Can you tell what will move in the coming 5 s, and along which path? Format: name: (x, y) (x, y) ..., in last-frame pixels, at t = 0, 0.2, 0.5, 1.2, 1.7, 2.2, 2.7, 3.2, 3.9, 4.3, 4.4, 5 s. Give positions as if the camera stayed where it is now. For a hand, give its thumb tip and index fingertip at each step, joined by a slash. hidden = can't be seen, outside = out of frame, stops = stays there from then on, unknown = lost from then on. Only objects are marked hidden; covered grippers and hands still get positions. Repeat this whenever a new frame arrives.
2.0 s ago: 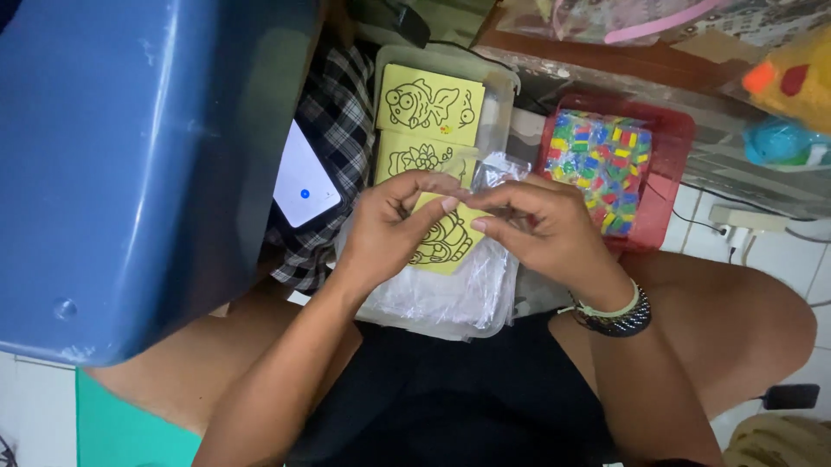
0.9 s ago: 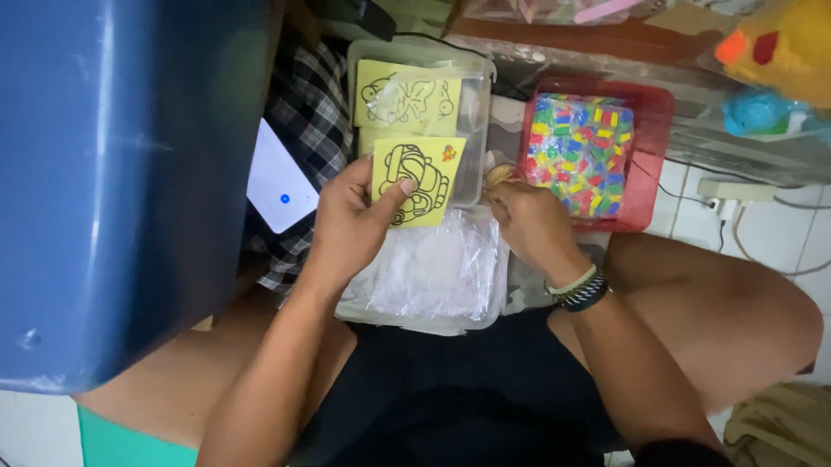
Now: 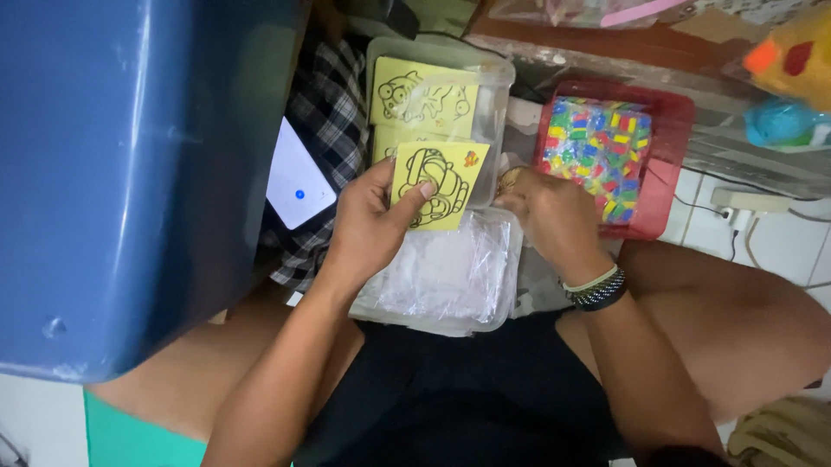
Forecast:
yellow car picture card in clear sleeve: (436, 185) (433, 189) (429, 191) (428, 192) (454, 213) (460, 218) (459, 227) (456, 219) (453, 216) (449, 222) (453, 214) (463, 215)
thin wooden stick: hidden hidden hidden (495, 197) (507, 178) (498, 189) hidden hidden hidden hidden hidden hidden
left hand: (428, 190)/(425, 188) (424, 192)/(423, 188) (420, 193)/(418, 187) (420, 196)/(417, 189) (437, 218)/(437, 201) (443, 224)/(441, 209) (456, 226)/(453, 229) (446, 215)/(443, 222) (443, 213)/(439, 223) (446, 209)/(444, 182) (443, 202)/(445, 191) (434, 203)/(434, 179)
right hand: (498, 202)/(517, 202) (508, 202)/(511, 209) (503, 201)/(494, 206) (499, 194)/(498, 195) (535, 171)/(560, 164) (509, 184)/(520, 169) (472, 191)/(477, 187) (494, 172)/(541, 111) (470, 199)/(477, 169) (475, 190)/(477, 182) (466, 199)/(469, 191) (506, 163)/(503, 165)

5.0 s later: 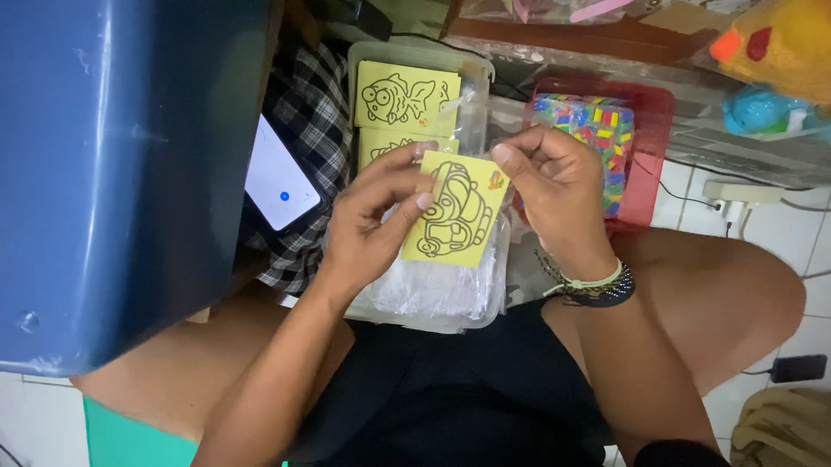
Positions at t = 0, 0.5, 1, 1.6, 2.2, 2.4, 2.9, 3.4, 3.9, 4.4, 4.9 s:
yellow car picture card in clear sleeve: (456, 208) (433, 195) (438, 201) (458, 205) (454, 180) (447, 180) (467, 172) (641, 162) (759, 343) (587, 388) (585, 389)
left hand: (425, 195)/(424, 171) (408, 182)/(409, 146) (415, 182)/(416, 164) (420, 190)/(417, 177) (419, 179)/(409, 166) (412, 177)/(401, 173) (422, 192)/(417, 185) (415, 239)/(419, 208) (411, 241)/(431, 224) (400, 250)/(422, 212) (398, 240)/(413, 210)
right hand: (499, 151)/(496, 154) (470, 179)/(479, 123) (471, 180)/(468, 163) (486, 162)/(489, 164) (485, 159)/(492, 163) (480, 158)/(488, 154) (514, 153)/(518, 147) (645, 158)/(661, 156) (777, 376)/(782, 369) (600, 398)/(600, 394) (598, 414)/(609, 405)

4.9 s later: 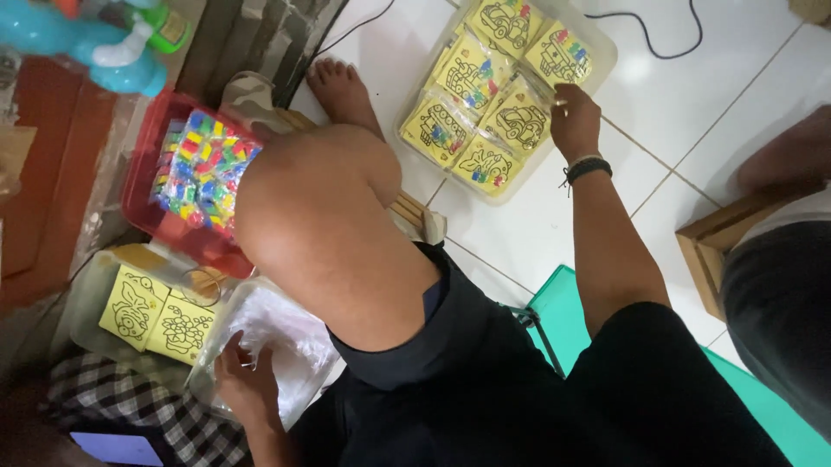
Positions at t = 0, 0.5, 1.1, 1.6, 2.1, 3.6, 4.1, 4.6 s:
yellow car picture card in clear sleeve: (522, 118) (514, 118) (516, 118) (107, 384) outside (155, 453) (160, 445) (161, 443)
small packet of multicolored pieces: hidden hidden hidden hidden hidden (144, 197) (88, 276) outside
left hand: (267, 350)/(239, 333) (266, 351)/(243, 339) (255, 354)/(229, 339) outside/(96, 443) outside (149, 457)/(105, 461) (158, 447)/(112, 452) (157, 446)/(123, 439)
right hand: (556, 112)/(552, 91) (536, 103)/(520, 89) (556, 139)/(553, 136) (145, 343)/(116, 323) outside (202, 222)/(173, 197) (101, 279)/(95, 279) outside

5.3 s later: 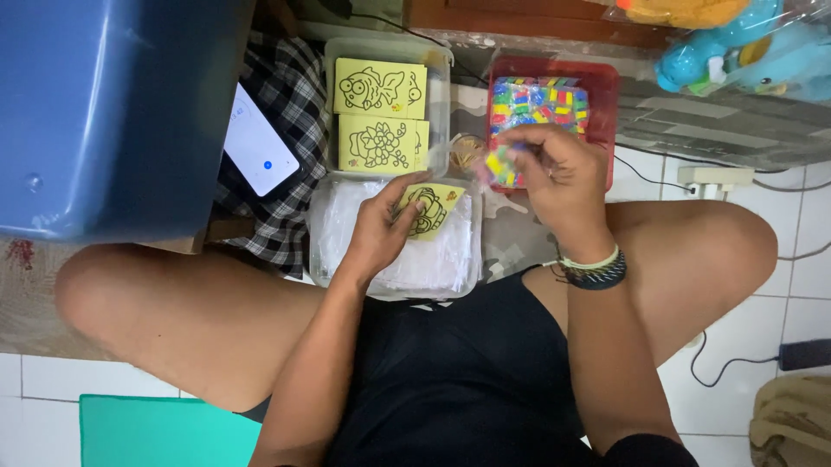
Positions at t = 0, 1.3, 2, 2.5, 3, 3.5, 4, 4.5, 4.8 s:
yellow car picture card in clear sleeve: (430, 209) (432, 206) (437, 216) (436, 205) (439, 197) (437, 217) (429, 206) (433, 203) (431, 187)
small packet of multicolored pieces: (501, 165) (474, 170) (455, 196) (461, 185) (454, 206) (448, 226) (440, 211) (447, 211) (448, 191)
left hand: (419, 207)/(427, 177) (420, 209)/(430, 189) (429, 213)/(438, 193) (428, 206)/(434, 182) (432, 207)/(434, 185) (425, 202)/(421, 167) (411, 190)/(413, 173) (409, 191)/(406, 207) (410, 191)/(408, 201)
right hand: (507, 152)/(500, 135) (482, 171)/(479, 163) (456, 195)/(451, 195) (481, 164)/(496, 118) (468, 168)/(459, 172) (463, 164)/(467, 154) (453, 186)/(447, 172) (453, 173)/(459, 173) (451, 172)/(459, 166)

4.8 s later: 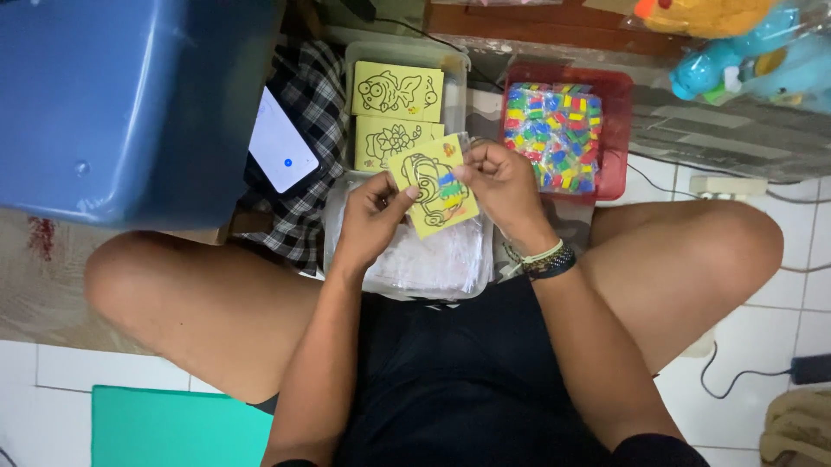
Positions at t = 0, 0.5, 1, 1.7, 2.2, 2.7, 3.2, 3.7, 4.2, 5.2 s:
yellow car picture card in clear sleeve: (434, 185) (535, 133) (698, 343) (726, 288) hidden hidden hidden hidden hidden hidden
small packet of multicolored pieces: (451, 189) (585, 160) (700, 353) hidden hidden hidden hidden hidden hidden hidden
empty clear plastic sleeve: hidden hidden hidden (403, 216) (377, 201) (399, 184) (387, 179) (394, 181) (391, 189) (371, 200)
left hand: (414, 189)/(411, 199) (396, 224)/(396, 192) (413, 249)/(429, 205) (408, 228)/(421, 208) (389, 217)/(365, 151) (379, 213)/(335, 134) (345, 164)/(343, 156) (373, 185)/(364, 157) (386, 193)/(381, 173) (365, 199)/(363, 177)
right hand: (453, 171)/(461, 165) (599, 141)/(601, 134) (707, 364)/(711, 363) (720, 330)/(725, 323) (464, 182)/(474, 154) (425, 165)/(432, 159) (423, 170)/(438, 154) (408, 185)/(412, 179) (395, 194)/(394, 161) (414, 116)/(415, 102)

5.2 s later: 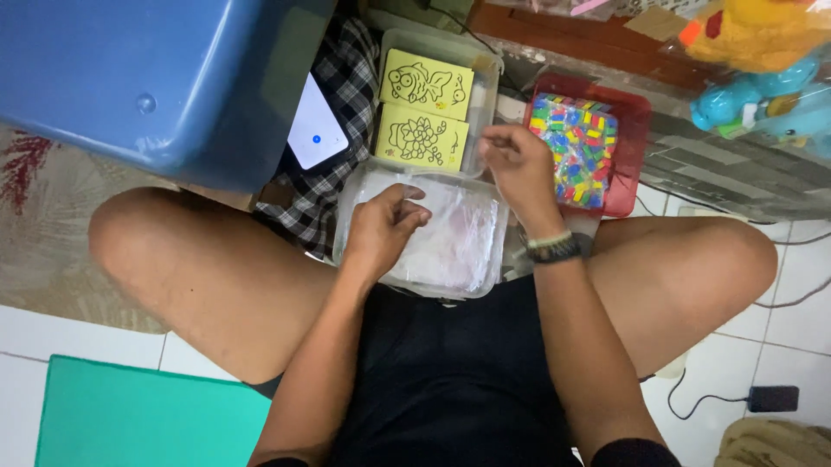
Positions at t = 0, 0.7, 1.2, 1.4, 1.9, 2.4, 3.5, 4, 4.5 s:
empty clear plastic sleeve: (428, 223) (415, 215) (411, 206) (412, 205) (412, 204) (414, 203) (414, 212) stops
yellow fish picture card: (426, 86) (426, 86) (428, 75) (430, 75) (430, 96) (431, 98) (464, 155) (450, 151) (450, 166)
left hand: (423, 222)/(423, 200) (408, 213)/(412, 191) (408, 214)/(411, 193) (406, 213)/(409, 193) (405, 212)/(409, 192) (408, 211)/(412, 193) (428, 217)/(429, 196) (425, 218)/(426, 197) (422, 208)/(421, 191)
right hand: (477, 148)/(480, 135) (430, 123)/(433, 102) (434, 101)/(434, 73) (431, 95)/(431, 77) (435, 114)/(435, 106) (425, 118)/(427, 82) (460, 179)/(478, 146) (468, 166)/(490, 102) (480, 156)/(475, 125)

